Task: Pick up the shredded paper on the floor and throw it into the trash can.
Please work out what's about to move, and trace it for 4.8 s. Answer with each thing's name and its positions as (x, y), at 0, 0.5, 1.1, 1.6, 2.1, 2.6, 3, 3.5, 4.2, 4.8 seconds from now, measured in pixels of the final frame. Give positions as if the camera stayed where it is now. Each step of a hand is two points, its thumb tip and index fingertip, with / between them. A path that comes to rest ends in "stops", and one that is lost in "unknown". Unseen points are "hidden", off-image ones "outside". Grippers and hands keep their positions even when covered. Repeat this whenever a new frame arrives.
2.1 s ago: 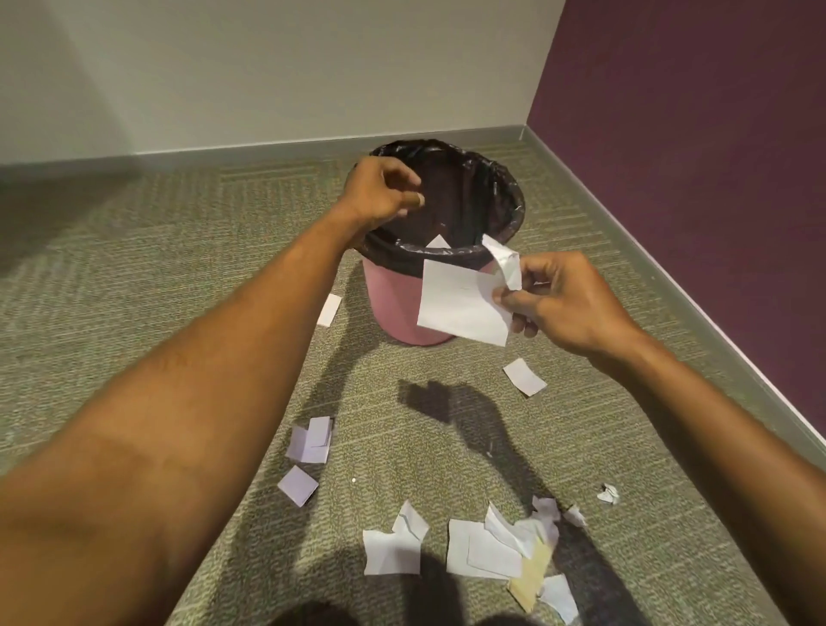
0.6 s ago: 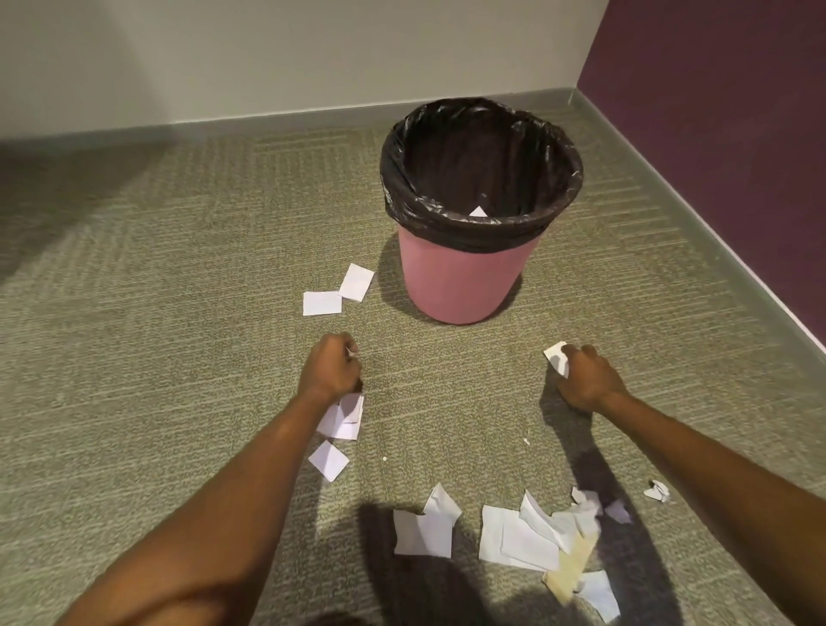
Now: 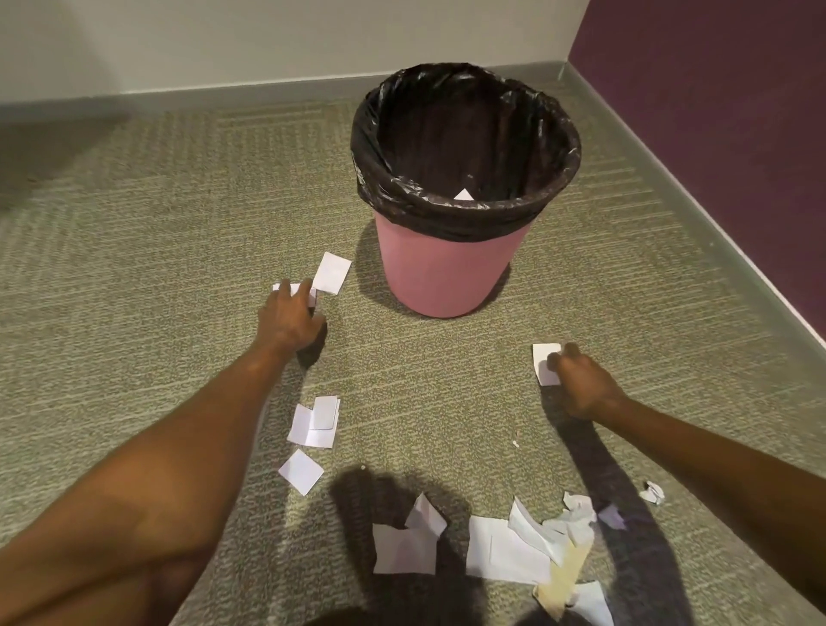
white paper slip: (546, 364) (539, 378) (519, 430) (511, 467) (440, 482) (440, 484) (440, 484) (441, 481) (449, 530) (437, 513)
white rectangular paper slip: (296, 292) (292, 290) (305, 295) (307, 293) (309, 299) (342, 294) (348, 297) (330, 350) (308, 468) (314, 451)
white paper slip: (332, 272) (332, 272) (332, 272) (332, 272) (332, 272) (339, 258) (347, 262) (348, 307) (318, 418) (338, 401)
small pale lilac paper slip: (325, 413) (325, 413) (325, 413) (325, 413) (325, 413) (325, 413) (325, 413) (325, 413) (310, 479) (309, 461)
left hand: (322, 315)/(306, 280) (323, 316)/(308, 298) (307, 301)/(292, 285) (307, 298)/(299, 293) (302, 292)/(301, 291) (349, 282)/(332, 254) (353, 280)/(332, 269) (346, 330)/(338, 321) (317, 445)/(305, 408) (338, 422)/(324, 407)
right hand: (563, 398)/(556, 370) (543, 380)/(542, 361) (521, 428)/(527, 429) (502, 464)/(511, 458) (430, 472)/(444, 460) (430, 470)/(435, 448) (430, 469)/(435, 449) (430, 472)/(433, 440) (446, 534)/(445, 509) (455, 512)/(429, 496)

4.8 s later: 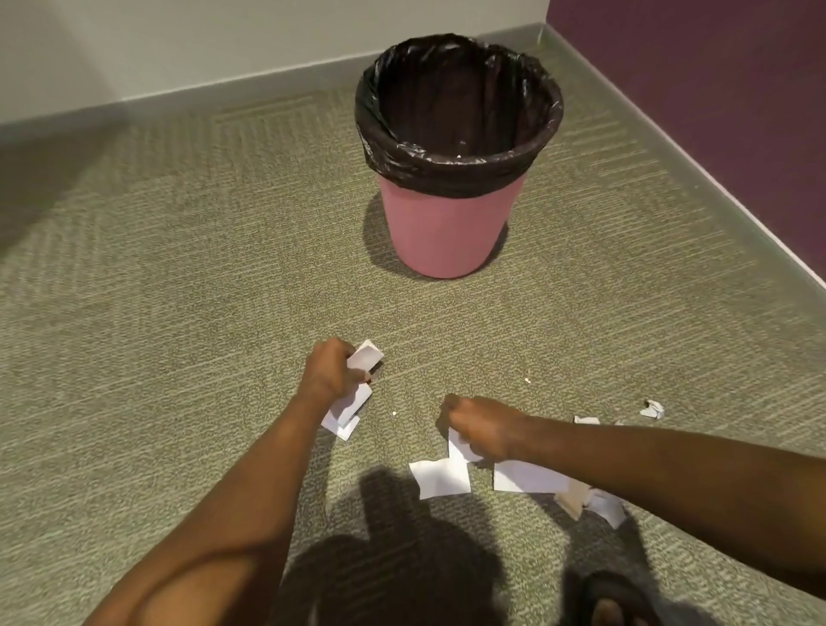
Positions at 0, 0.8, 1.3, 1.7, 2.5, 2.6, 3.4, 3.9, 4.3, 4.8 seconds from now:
white paper slip: (463, 447) (496, 98) (502, 128) hidden hidden hidden hidden hidden hidden hidden
white rectangular paper slip: (350, 401) (441, 119) hidden hidden hidden hidden hidden hidden hidden hidden
white paper slip: (365, 358) (454, 27) hidden hidden hidden hidden hidden hidden hidden hidden
small creased white scrap: (457, 448) (479, 114) hidden hidden hidden hidden hidden hidden hidden hidden
torn white paper sheet: (440, 478) (440, 478) (440, 478) (440, 478) (455, 471) (456, 466) (537, 474) (531, 470) (523, 452) (582, 474)
stack of white paper pieces: (529, 478) (529, 478) (529, 478) (529, 478) (511, 471) (505, 470) (555, 424) (627, 451) (593, 447) (648, 438)
crumpled white scrap: (587, 427) (587, 427) (587, 427) (587, 427) (587, 427) (587, 427) (587, 427) (587, 427) (582, 425) (642, 399)
left hand: (367, 377)/(353, 366) (472, 63)/(445, 56) (439, 72)/(430, 75) (368, 334)/(369, 336) (461, 492)/(447, 456) (462, 482)/(454, 450) (531, 444)/(521, 444) (519, 488)/(509, 449) (545, 458)/(521, 470) (593, 496)/(587, 442)
right hand: (479, 440)/(454, 431) (497, 98)/(504, 90) (516, 116)/(519, 90) (477, 148)/(479, 144) (553, 487)/(516, 445) (554, 480)/(521, 454) (576, 421)/(544, 394) (611, 408)/(615, 422) (572, 436)/(583, 417) (634, 395)/(654, 400)

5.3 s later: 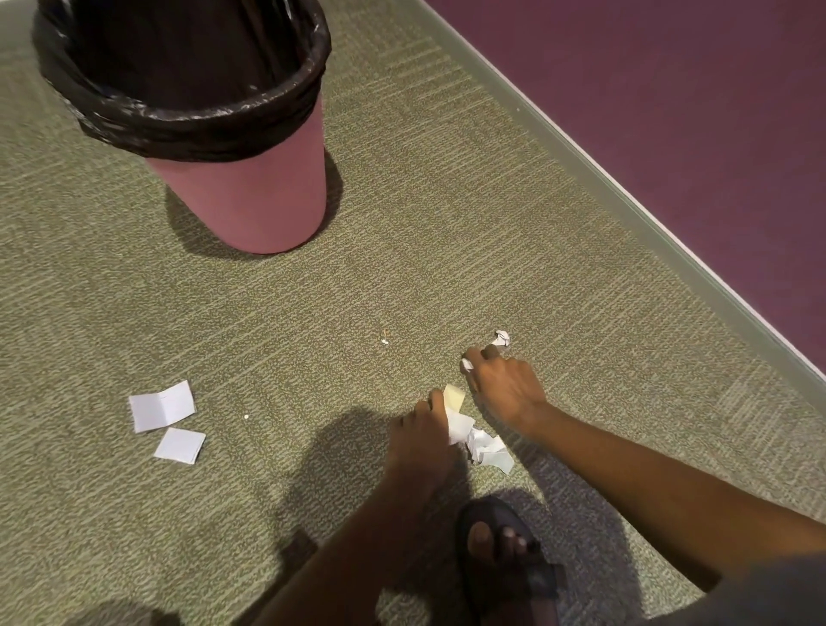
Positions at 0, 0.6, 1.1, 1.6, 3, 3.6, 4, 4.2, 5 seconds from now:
folded lilac paper: (161, 407) (161, 407) (161, 407) (161, 407) (161, 407) (161, 407) (161, 407) (161, 407) (139, 421)
torn white paper sheet: (457, 426) (402, 356) outside (167, 86) hidden hidden hidden hidden hidden
stack of white paper pieces: (481, 363) (461, 355) (219, 20) (233, 65) hidden hidden hidden hidden hidden
yellow paper strip: (453, 399) (405, 345) outside hidden hidden hidden hidden hidden hidden
crumpled bluish-white paper: (490, 450) (490, 450) (490, 450) (490, 450) (477, 427) (345, 372) (166, 410) (172, 433) (172, 455)
crumpled white scrap: (467, 365) (446, 311) outside hidden hidden hidden hidden hidden hidden
small crumpled paper ball: (501, 339) (501, 339) (501, 339) (501, 339) (496, 344) (409, 304) (235, 332) hidden hidden
left hand: (455, 444)/(437, 397) (399, 357)/(383, 333) outside (161, 2)/(166, 29) (491, 477)/(494, 471) (348, 371)/(356, 378) (178, 417)/(173, 408) (191, 440)/(176, 430) (194, 444)/(184, 441)
right hand: (483, 373)/(478, 364) (443, 306)/(448, 314) outside outside/(221, 2) (498, 355)/(496, 350) (390, 323)/(387, 321) (229, 343)/(227, 343) (187, 352)/(173, 340) (171, 419)/(115, 417)

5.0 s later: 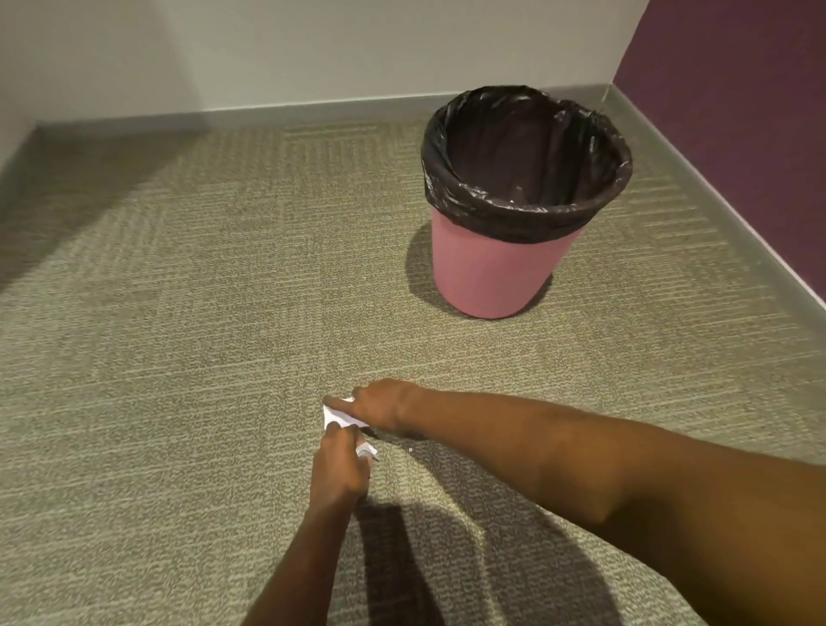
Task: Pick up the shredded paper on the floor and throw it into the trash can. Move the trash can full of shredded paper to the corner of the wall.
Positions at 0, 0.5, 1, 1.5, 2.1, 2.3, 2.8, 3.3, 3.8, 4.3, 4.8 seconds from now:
pink trash can with black liner: (516, 204) (516, 204) (516, 204) (516, 204) (516, 204) (516, 204) (516, 204) (516, 204) (514, 203) (525, 169) outside
folded lilac paper: (341, 413) (364, 399) (538, 76) (540, 152) hidden hidden hidden hidden hidden hidden hidden
lilac paper square: (366, 450) (364, 445) (429, 135) (521, 124) hidden hidden hidden hidden hidden hidden hidden
crumpled bluish-white paper: (364, 456) (364, 455) (415, 156) (515, 150) hidden hidden hidden hidden hidden hidden hidden
left hand: (365, 453)/(361, 447) (352, 445)/(358, 451) (437, 143)/(432, 128) (522, 147)/(510, 122) (497, 153)/(509, 137) (495, 150)/(505, 145) (469, 129)/(479, 130) (443, 129)/(433, 137) (435, 145)/(428, 153) (430, 136)/(429, 136) outside
right hand: (360, 422)/(324, 401) (361, 382)/(362, 385) (548, 93)/(555, 100) (543, 161)/(554, 152) (531, 134)/(549, 151) (510, 143)/(528, 167) (583, 128)/(575, 144) (621, 146)/(625, 148) (618, 172)/(616, 181) (632, 159)/(627, 170) outside

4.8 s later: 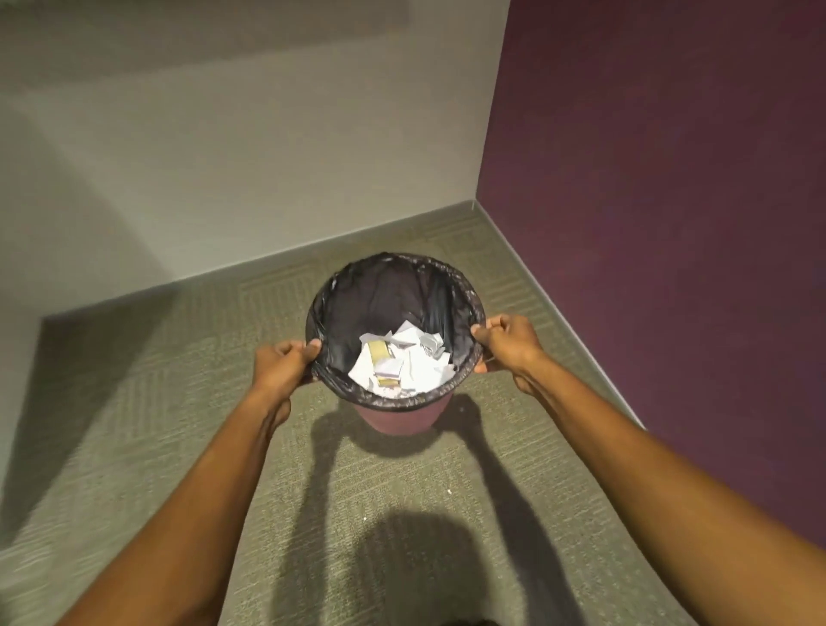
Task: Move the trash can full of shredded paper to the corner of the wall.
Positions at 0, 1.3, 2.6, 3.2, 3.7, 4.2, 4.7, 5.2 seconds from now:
pink trash can with black liner: (396, 342) (472, 232) (474, 63) (468, 98) (453, 177) (454, 203) (453, 206) (452, 188)
left hand: (316, 341)/(316, 351) (306, 264)/(305, 297) (391, 71)/(386, 72) (414, 100)/(414, 99) (413, 179)/(412, 178) (420, 208)/(418, 204) (418, 214)/(418, 210) (434, 184)/(424, 175)
right hand: (478, 325)/(481, 330) (647, 227)/(647, 238) (566, 71)/(572, 70) (527, 111)/(532, 104) (497, 186)/(502, 191) (493, 214)/(497, 218) (492, 219)/(495, 223) (469, 185)/(481, 180)

